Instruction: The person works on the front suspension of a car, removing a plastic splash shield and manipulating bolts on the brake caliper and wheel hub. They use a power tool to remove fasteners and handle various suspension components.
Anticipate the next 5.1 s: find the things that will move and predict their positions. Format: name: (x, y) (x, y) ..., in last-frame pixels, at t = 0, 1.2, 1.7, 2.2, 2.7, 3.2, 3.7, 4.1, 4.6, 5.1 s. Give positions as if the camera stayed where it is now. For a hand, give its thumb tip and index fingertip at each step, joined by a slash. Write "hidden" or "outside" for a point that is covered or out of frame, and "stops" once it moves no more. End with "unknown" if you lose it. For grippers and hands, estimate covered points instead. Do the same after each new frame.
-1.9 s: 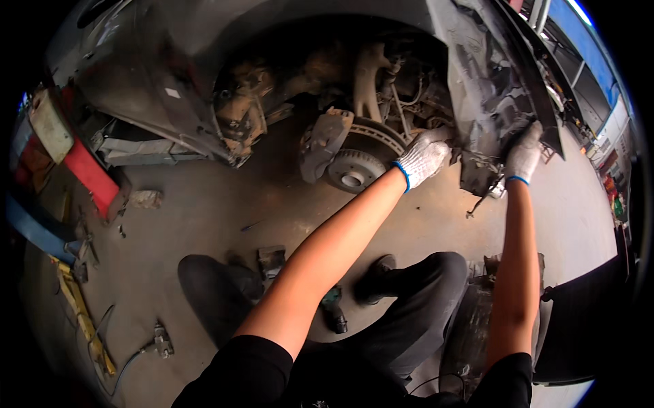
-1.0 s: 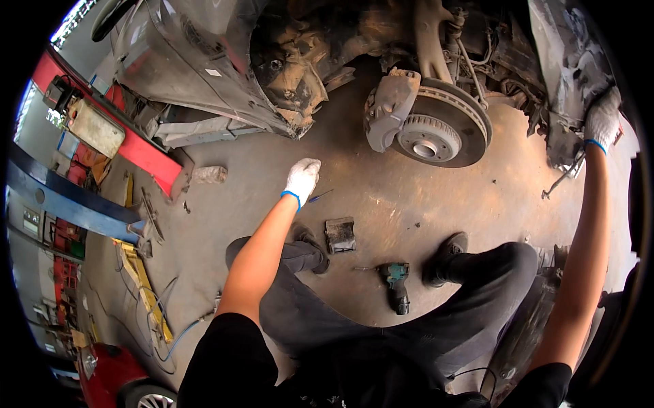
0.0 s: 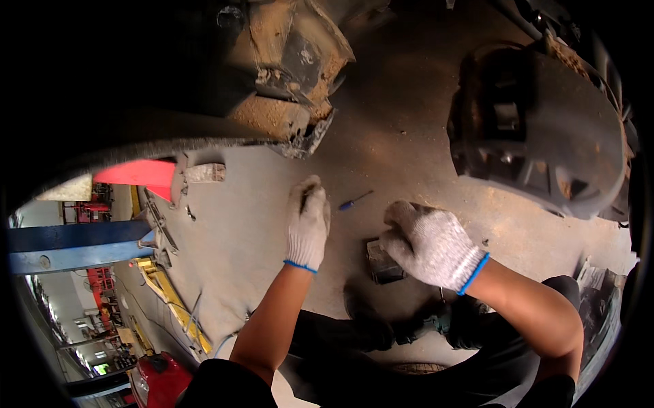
left hand: (319, 191)/(320, 182) (321, 166)/(316, 157) (271, 161)/(265, 156) (280, 141)/(267, 140) (292, 155)/(274, 149) (276, 158)/(273, 163) (256, 141)/(260, 152) (252, 138)/(255, 157) (286, 139)/(278, 145) (287, 158)/(258, 149)
right hand: (389, 238)/(397, 221) (332, 138)/(313, 121) (316, 171)/(304, 138) (324, 153)/(319, 129) (297, 139)/(299, 147) (298, 135)/(302, 137) (294, 128)/(300, 133) (294, 132)/(302, 139) (295, 141)/(297, 144) (301, 147)/(300, 140)

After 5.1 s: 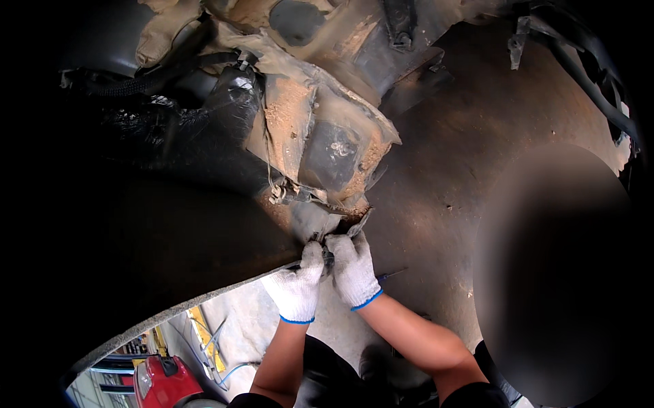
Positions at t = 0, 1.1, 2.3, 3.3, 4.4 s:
left hand: (315, 249)/(285, 233) (278, 235)/(284, 243) (293, 225)/(301, 244) (283, 225)/(295, 257) (335, 228)/(309, 232)
right hand: (332, 237)/(332, 225) (345, 225)/(354, 221) (358, 229)/(372, 210) (351, 216)/(357, 208) (340, 231)/(338, 231)

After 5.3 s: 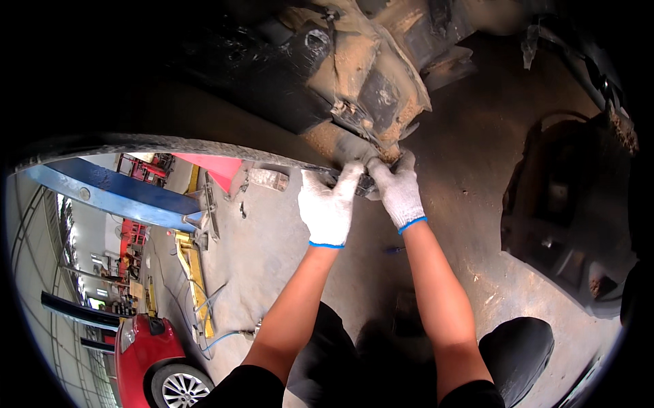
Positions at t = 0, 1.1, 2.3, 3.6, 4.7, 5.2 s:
black plastic splash shield: (271, 82) (235, 44) (418, 183) (450, 153) (455, 143) (452, 136)
left hand: (353, 166)/(335, 169) (360, 169)/(335, 170) (346, 165)/(329, 165) (363, 176)/(332, 167) (369, 173)/(338, 168) (367, 173)/(324, 165)
right hand: (372, 160)/(387, 156) (227, 81)/(241, 67) (439, 302)/(454, 306) (442, 219)/(457, 209) (450, 209)/(458, 199) (433, 211)/(447, 198)

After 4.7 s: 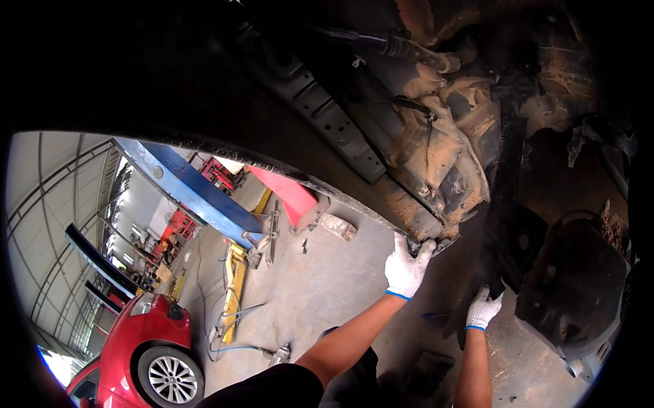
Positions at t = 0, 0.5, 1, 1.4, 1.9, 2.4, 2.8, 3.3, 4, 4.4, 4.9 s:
black plastic splash shield: (506, 230) (503, 224) (506, 218) (501, 229) (496, 246) (491, 261) (490, 264) (480, 285) stops
left hand: (430, 243)/(406, 235) (429, 243)/(396, 229) (424, 246)/(399, 229) (405, 244)/(397, 236) (384, 223)/(386, 227) (383, 223)/(383, 217) (382, 224)/(382, 217) (376, 231)/(374, 222) (382, 226)/(381, 219) (398, 219)/(405, 237) (419, 226)/(434, 239)
right hand: (486, 287)/(495, 280) (472, 285)/(486, 276) (473, 283)/(486, 272) (477, 288)/(485, 281) (470, 292)/(477, 287) (467, 303)/(480, 303) (474, 304)/(482, 306) (444, 269)/(451, 263) (431, 239)/(432, 235) (451, 232)/(443, 228) (458, 222)/(447, 223)

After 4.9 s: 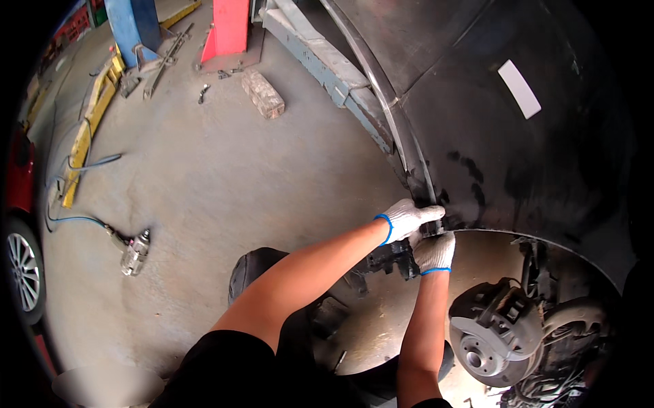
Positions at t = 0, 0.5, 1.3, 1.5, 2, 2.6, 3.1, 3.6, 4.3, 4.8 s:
left hand: (442, 208)/(434, 221) (446, 215)/(438, 221) (455, 204)/(459, 203) (461, 196)/(463, 196) (421, 172)/(427, 168) (416, 147)/(421, 138) (413, 139)/(419, 134) (391, 145)/(394, 139) (420, 196)/(407, 207) (442, 225)/(433, 234)
right hand: (445, 214)/(432, 204) (453, 224)/(443, 213) (463, 214)/(451, 217) (463, 215)/(452, 220) (465, 225)/(452, 224) (456, 217)/(443, 215) (458, 220)/(444, 219) (449, 220)/(437, 215) (434, 237)/(435, 237) (424, 230)/(433, 227)

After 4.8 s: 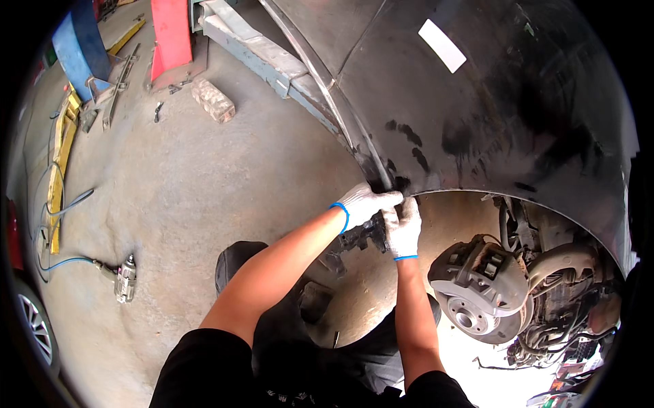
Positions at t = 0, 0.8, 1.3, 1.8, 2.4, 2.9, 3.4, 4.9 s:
left hand: (397, 195)/(391, 205) (361, 163)/(367, 173) (391, 154)/(400, 154) (384, 148)/(400, 158) (347, 119)/(354, 134) (346, 117)/(353, 131) (339, 118)/(341, 129) (409, 169)/(419, 168)
right hand: (384, 202)/(392, 198) (393, 203)/(399, 202) (418, 202)/(427, 216) (421, 213)/(429, 230) (443, 233)/(444, 244) (436, 243)/(444, 243) (433, 250)/(440, 253) (412, 212)/(412, 220)

